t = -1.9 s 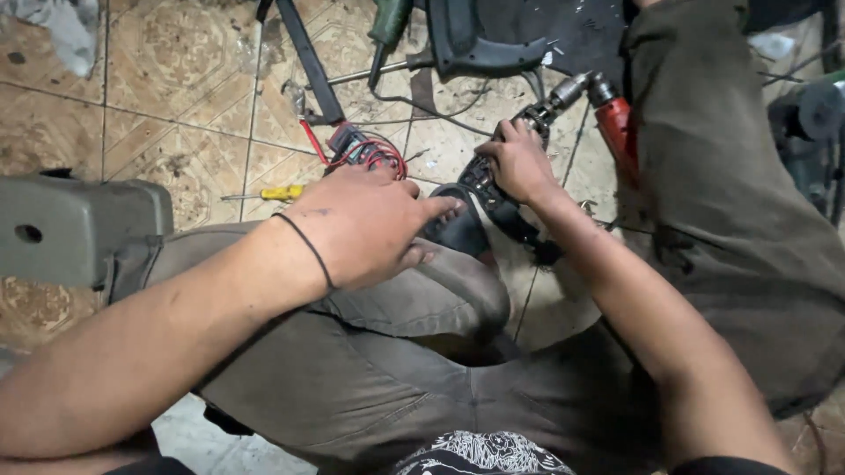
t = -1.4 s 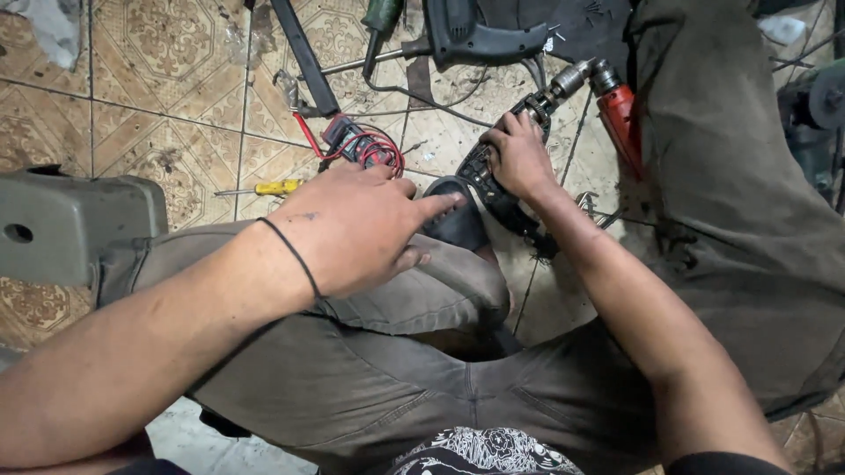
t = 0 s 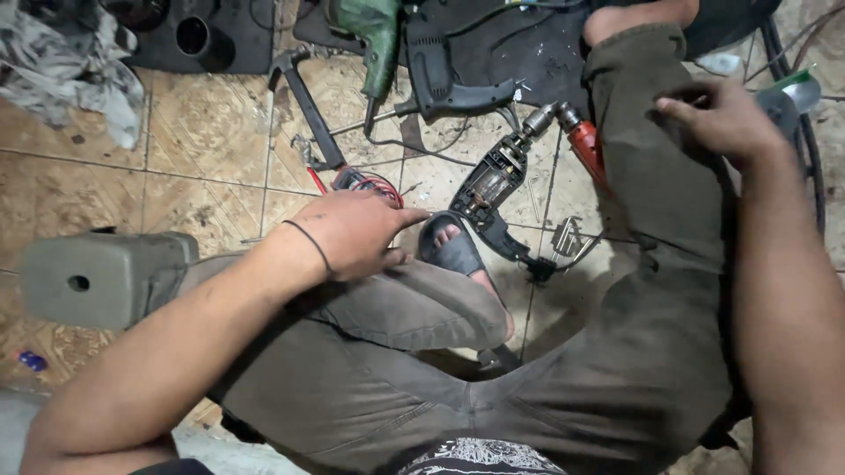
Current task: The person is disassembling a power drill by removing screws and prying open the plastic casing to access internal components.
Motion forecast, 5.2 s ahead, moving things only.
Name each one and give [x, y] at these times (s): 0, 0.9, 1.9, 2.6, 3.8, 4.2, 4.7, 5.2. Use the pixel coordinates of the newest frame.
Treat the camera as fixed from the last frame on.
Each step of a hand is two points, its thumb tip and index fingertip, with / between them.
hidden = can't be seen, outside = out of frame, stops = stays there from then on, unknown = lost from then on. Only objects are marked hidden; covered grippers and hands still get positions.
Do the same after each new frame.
opened black power drill: [491, 187] [491, 187] [491, 187] [502, 174] stops
left hand: [396, 258]/[423, 214] [404, 258]/[429, 218] [409, 266]/[430, 227] [493, 136]/[490, 124] [483, 150]/[490, 141] [483, 158]/[483, 151] [487, 162]/[491, 146] [487, 163]/[493, 143]
right hand: [667, 109]/[667, 105] [654, 104]/[660, 94] [645, 106]/[654, 92] [519, 182]/[527, 159] [509, 212]/[514, 200] [511, 218]/[520, 211] [510, 216]/[518, 208] [510, 218]/[512, 205]

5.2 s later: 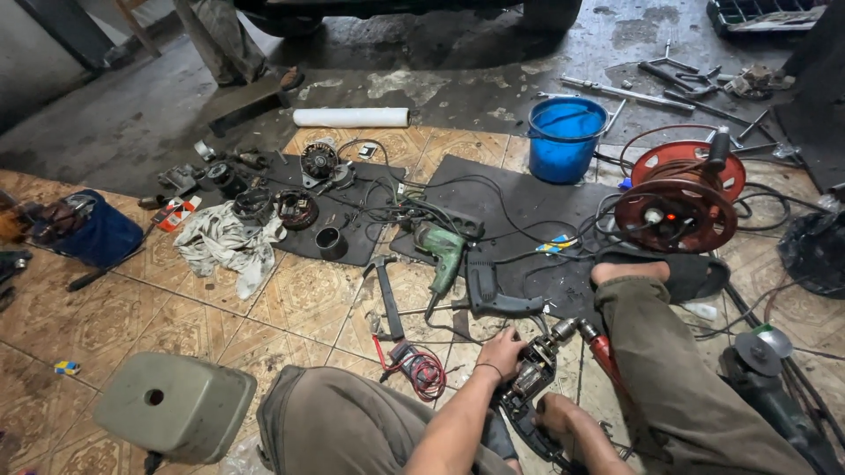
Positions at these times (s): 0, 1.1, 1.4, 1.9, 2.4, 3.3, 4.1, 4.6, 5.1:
left hand: [516, 365]/[522, 350] [527, 356]/[524, 340] [526, 357]/[526, 344] [524, 360]/[522, 352] [533, 362]/[521, 340] [512, 348]/[511, 341] [502, 372]/[495, 369] [496, 367]/[495, 370] [488, 391]/[486, 382]
right hand: [536, 425]/[538, 414] [534, 424]/[538, 419] [533, 417]/[534, 414] [529, 416]/[535, 411] [533, 419]/[533, 408] [536, 400]/[541, 403] [535, 405]/[543, 400] [537, 406]/[546, 406] [538, 414]/[542, 413]

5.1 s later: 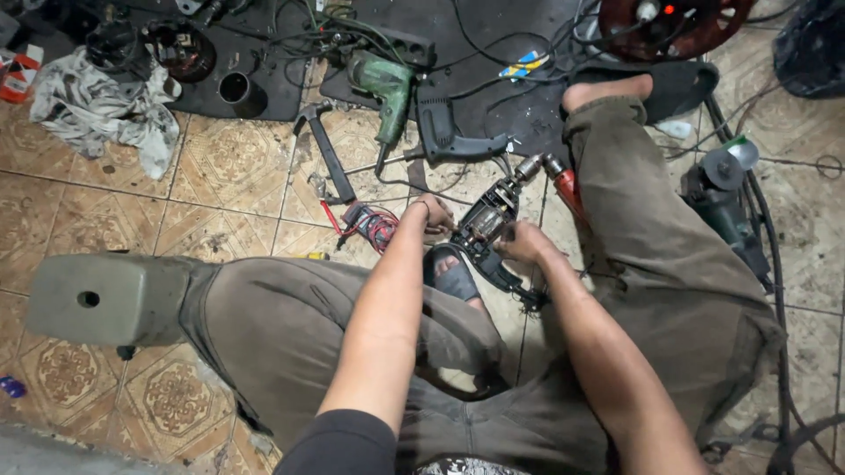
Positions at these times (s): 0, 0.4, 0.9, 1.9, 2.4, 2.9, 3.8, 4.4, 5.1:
opened black power drill: [486, 224] [486, 221] [487, 223] [484, 225] [483, 225] [486, 225] [484, 226] [494, 265] [494, 265]
left hand: [451, 233]/[448, 224] [447, 226]/[449, 220] [452, 221]/[452, 216] [461, 230]/[458, 223] [458, 230]/[456, 225] [458, 238]/[455, 233] [456, 237]/[453, 230] [480, 189]/[472, 187] [403, 258]/[412, 223]
right hand: [499, 251]/[503, 248] [490, 265]/[480, 252] [491, 270]/[482, 260] [491, 272]/[483, 262] [485, 271]/[484, 263] [486, 275]/[479, 259] [482, 301]/[476, 257] [515, 245]/[513, 233] [572, 297]/[573, 267]

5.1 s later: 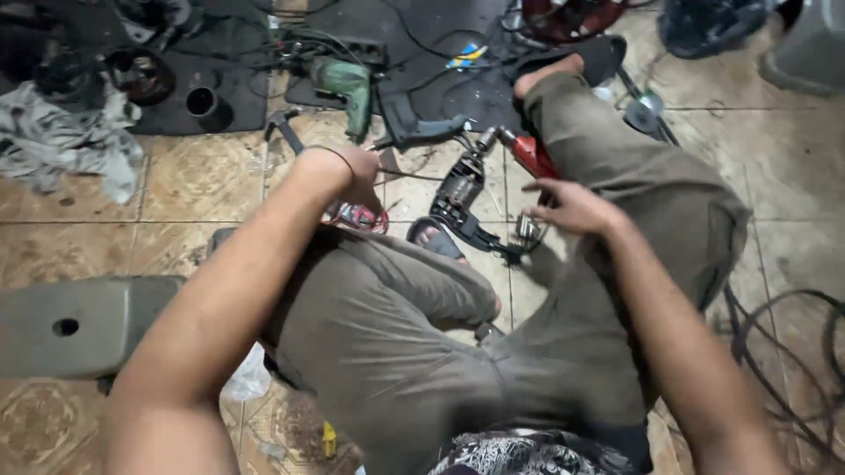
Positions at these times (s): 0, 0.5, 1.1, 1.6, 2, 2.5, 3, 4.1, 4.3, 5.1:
empty bright blue bucket: hidden [456, 11] [456, 11] [456, 11] [456, 11] [456, 11] [456, 11] outside outside outside
left hand: [375, 207]/[378, 179] [418, 239]/[426, 207] [368, 255]/[378, 228] [320, 247]/[353, 221] [336, 156]/[331, 155] [412, 205]/[414, 195] [445, 99]/[441, 89] [437, 72]/[439, 71] [431, 77]/[434, 74] [411, 104]/[421, 95]
right hand: [528, 216]/[524, 194] [811, 266]/[717, 158] [629, 111]/[615, 96] [445, 105]/[435, 92] [428, 102]/[423, 88] [431, 79]/[426, 71] [511, 147]/[503, 149] [521, 148]/[526, 147] [515, 127]/[517, 122] [507, 121]/[512, 117]

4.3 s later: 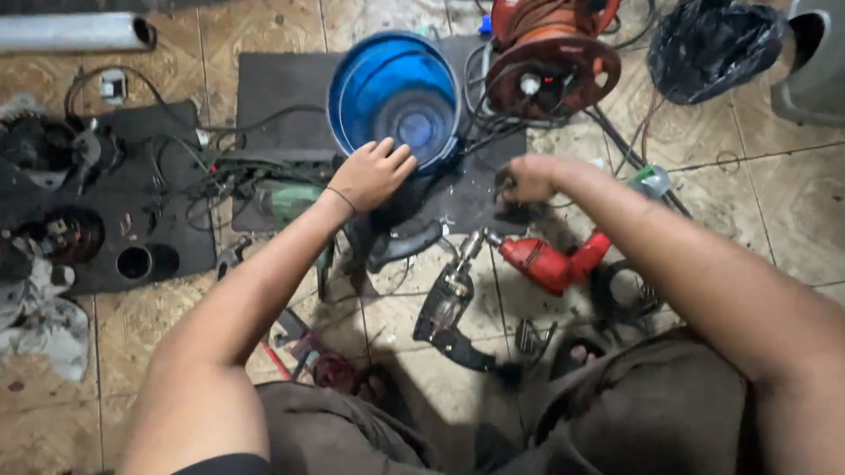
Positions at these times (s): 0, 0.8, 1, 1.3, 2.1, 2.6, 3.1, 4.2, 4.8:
empty bright blue bucket: [395, 104] [335, 133] [344, 137] [319, 134] [314, 203] [311, 204] [316, 195] [290, 215] [283, 214]
left hand: [404, 164]/[407, 160] [383, 179]/[393, 169] [385, 199]/[399, 171] [393, 190]/[396, 167] [391, 195]/[396, 174] [393, 194]/[400, 172] [397, 190]/[403, 167] [389, 181]/[394, 168] [385, 186]/[391, 169]
right hand: [504, 200]/[504, 187] [492, 186]/[496, 174] [500, 189]/[501, 174] [452, 212]/[448, 193] [441, 219]/[435, 222] [443, 215]/[443, 216] [445, 208]/[446, 210] [450, 207]/[450, 203] [442, 208]/[448, 200]

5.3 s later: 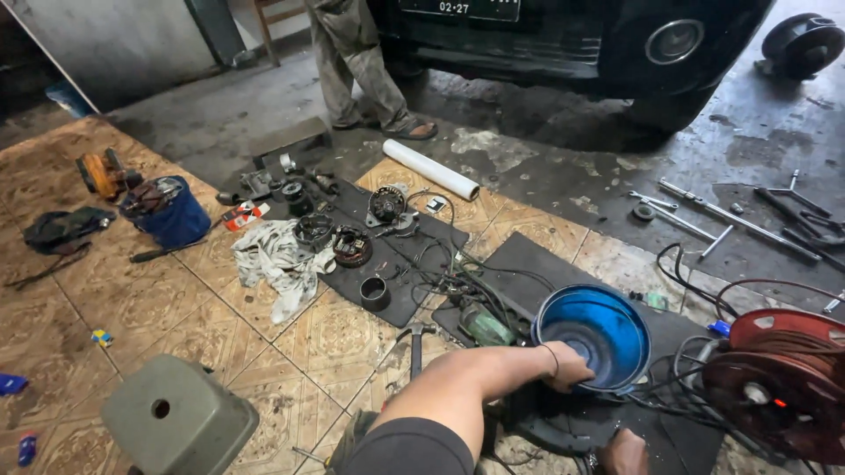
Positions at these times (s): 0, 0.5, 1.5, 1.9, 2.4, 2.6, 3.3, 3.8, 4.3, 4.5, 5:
empty bright blue bucket: [593, 339] [593, 340] [594, 347] [594, 353] [596, 351] [595, 352] [604, 356] [599, 338] stops
left hand: [567, 390]/[582, 378] [565, 390]/[578, 381] [569, 405]/[581, 395] [566, 409]/[573, 402] [569, 408]/[572, 404] [565, 410]/[567, 404] [572, 410]/[580, 403] [573, 382]/[578, 382] [586, 391]/[586, 391] [585, 399]/[588, 395] [586, 400]/[586, 392]

